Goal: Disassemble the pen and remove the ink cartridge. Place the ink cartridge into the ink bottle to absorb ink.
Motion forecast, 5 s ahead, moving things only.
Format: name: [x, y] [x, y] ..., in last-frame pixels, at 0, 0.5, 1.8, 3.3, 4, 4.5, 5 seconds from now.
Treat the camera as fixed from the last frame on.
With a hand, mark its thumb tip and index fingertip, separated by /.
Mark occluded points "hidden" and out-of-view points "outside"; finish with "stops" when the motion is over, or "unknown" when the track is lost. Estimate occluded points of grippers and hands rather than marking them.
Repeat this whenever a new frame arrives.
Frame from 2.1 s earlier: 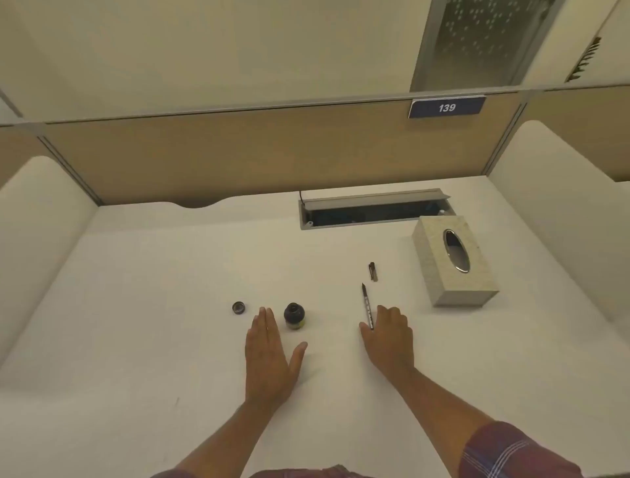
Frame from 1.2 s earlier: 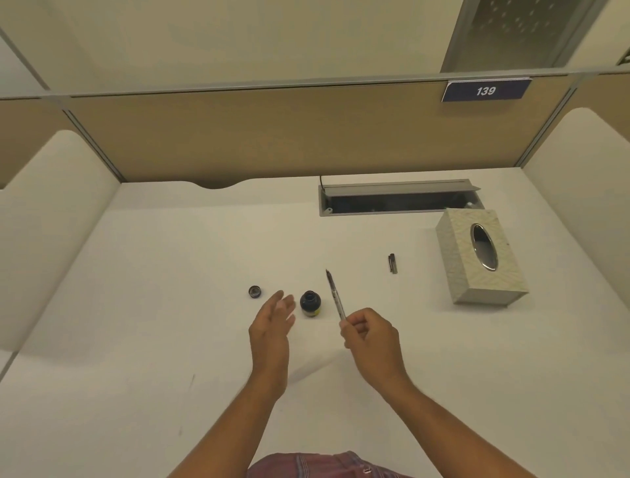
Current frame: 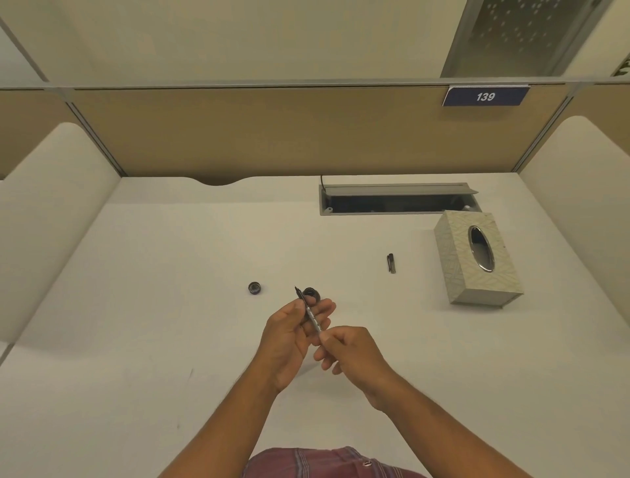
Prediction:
black pen nib section with red-ended ink cartridge: [302, 298] [302, 296] [299, 295] [299, 296] [299, 295] [283, 301] [299, 311]
silver patterned pen barrel: [316, 325] [318, 322] [315, 323] [314, 322] [315, 322] [322, 333] [370, 310]
left hand: [301, 304]/[318, 303] [301, 302]/[319, 299] [298, 301]/[316, 298] [299, 302]/[315, 299] [299, 302]/[316, 298] [275, 296]/[288, 290] [292, 305]/[306, 300]
right hand: [324, 335]/[314, 347] [329, 328]/[315, 342] [325, 325]/[316, 346] [321, 334]/[318, 345] [322, 331]/[317, 339] [327, 342]/[330, 346] [371, 319]/[373, 323]

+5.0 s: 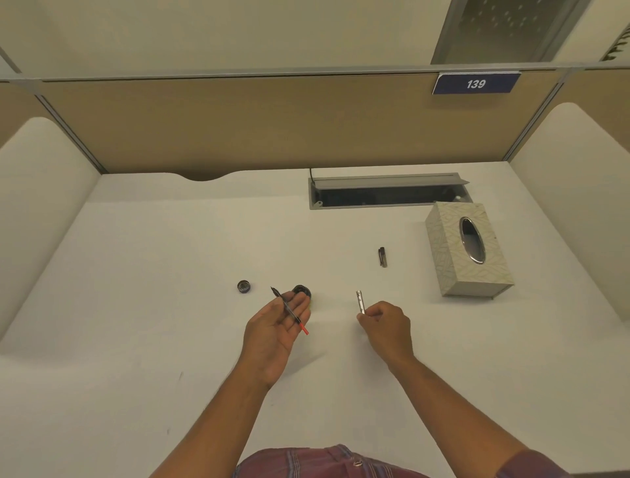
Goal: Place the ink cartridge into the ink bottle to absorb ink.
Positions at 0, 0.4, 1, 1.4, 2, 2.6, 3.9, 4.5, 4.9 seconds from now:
black pen nib section with red-ended ink cartridge: [289, 309] [297, 313] [298, 313] [299, 313] [303, 314] [316, 300] [302, 280] stops
left hand: [282, 303]/[296, 298] [289, 307]/[304, 303] [291, 305]/[306, 301] [291, 306]/[306, 301] [292, 307]/[309, 301] [297, 318]/[308, 319] [300, 287]/[304, 285] stops
right hand: [363, 315]/[365, 318] [370, 313]/[373, 318] [364, 313]/[374, 315] [366, 312]/[377, 315] [324, 325]/[325, 345] [340, 306]/[336, 313] [304, 262]/[311, 270] [300, 257]/[305, 263] [305, 261]/[304, 267]

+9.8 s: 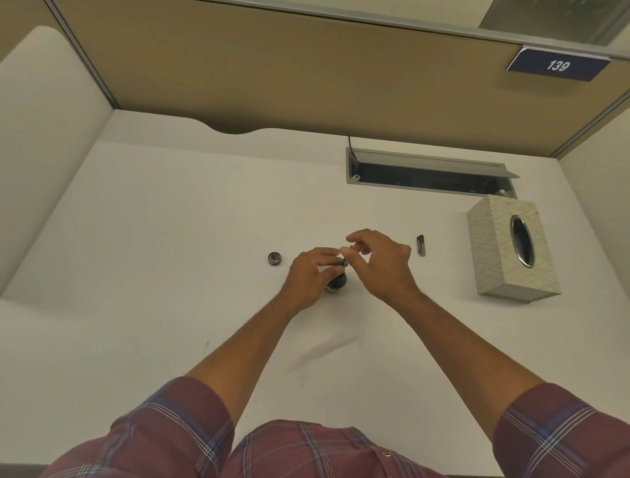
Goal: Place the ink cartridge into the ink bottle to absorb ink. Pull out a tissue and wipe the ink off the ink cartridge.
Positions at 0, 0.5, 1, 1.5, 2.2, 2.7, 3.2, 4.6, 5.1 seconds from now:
black pen nib section with red-ended ink cartridge: [343, 264] [343, 264] [344, 264] [345, 271] [358, 285] [380, 287] [462, 281] [564, 259] [564, 260]
left hand: [338, 268]/[344, 264] [338, 269]/[343, 266] [341, 268]/[346, 264] [326, 266]/[328, 255] [316, 289]/[318, 284] [331, 297]/[342, 295] [415, 278]/[420, 275] [512, 250]/[509, 248] [510, 248]/[506, 244]
right hand: [349, 245]/[348, 246] [350, 246]/[347, 250] [349, 247]/[350, 251] [354, 263]/[351, 267] [372, 295]/[366, 294] [396, 305]/[391, 307] [473, 306]/[473, 303] [564, 278]/[563, 276] [565, 278]/[563, 276]

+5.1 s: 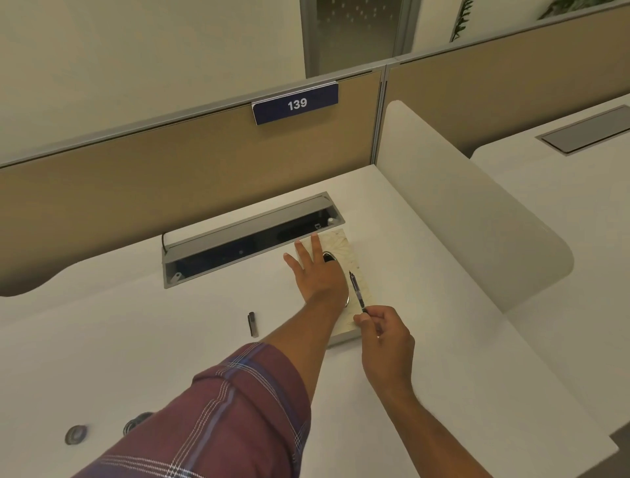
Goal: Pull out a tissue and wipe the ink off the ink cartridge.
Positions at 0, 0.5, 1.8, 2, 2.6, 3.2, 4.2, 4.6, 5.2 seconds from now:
black pen nib section with red-ended ink cartridge: [358, 295] [359, 292] [219, 387] [184, 407] [145, 462] [99, 459] [107, 461] [91, 463] [87, 465]
white tissue: hidden [334, 276] [212, 370] [179, 392] [138, 411] [114, 415] [109, 425] [106, 430] [92, 433]
left hand: [335, 288]/[330, 285] [329, 270]/[329, 269] [186, 381]/[204, 361] [162, 402]/[176, 381] [116, 423]/[138, 407] [89, 425]/[106, 412] [95, 429]/[103, 406] [97, 433]/[97, 418] [70, 444]/[85, 415]
right hand: [365, 315]/[365, 312] [366, 314]/[365, 312] [240, 408]/[234, 406] [204, 429]/[205, 420] [149, 468]/[149, 460] outside/[120, 477] outside outside outside

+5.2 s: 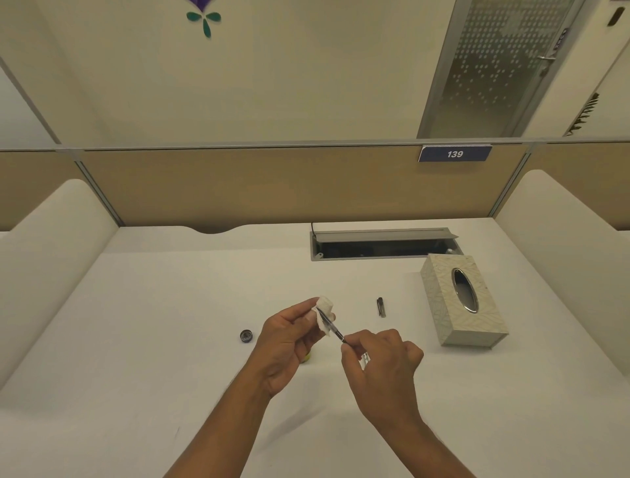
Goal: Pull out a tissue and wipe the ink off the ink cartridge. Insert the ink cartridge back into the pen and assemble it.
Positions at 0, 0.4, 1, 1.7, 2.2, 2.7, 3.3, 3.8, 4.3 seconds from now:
black pen nib section with red-ended ink cartridge: [332, 327] [332, 335] [329, 334] [330, 342] [327, 358] [324, 356] [303, 334] [290, 329] [291, 332]
silver patterned pen barrel: [365, 359] [365, 359] [365, 359] [365, 359] [365, 359] [366, 356] [341, 346] [323, 357] [320, 357]
white tissue: [324, 314] [320, 317] [306, 327] [321, 354] [317, 364] [315, 364] [295, 344] [284, 337] [285, 340]
left hand: [311, 316]/[322, 302] [311, 312]/[323, 309] [302, 324]/[314, 309] [323, 340]/[339, 346] [319, 350]/[331, 355] [316, 348]/[328, 352] [292, 329]/[309, 333] [281, 325]/[297, 327] [282, 329]/[298, 331]
right hand: [346, 345]/[343, 343] [342, 353]/[340, 350] [342, 354]/[340, 351] [340, 357]/[342, 356] [372, 357]/[371, 360] [369, 362]/[374, 366] [347, 362]/[350, 364] [330, 371]/[333, 370] [330, 371]/[331, 372]

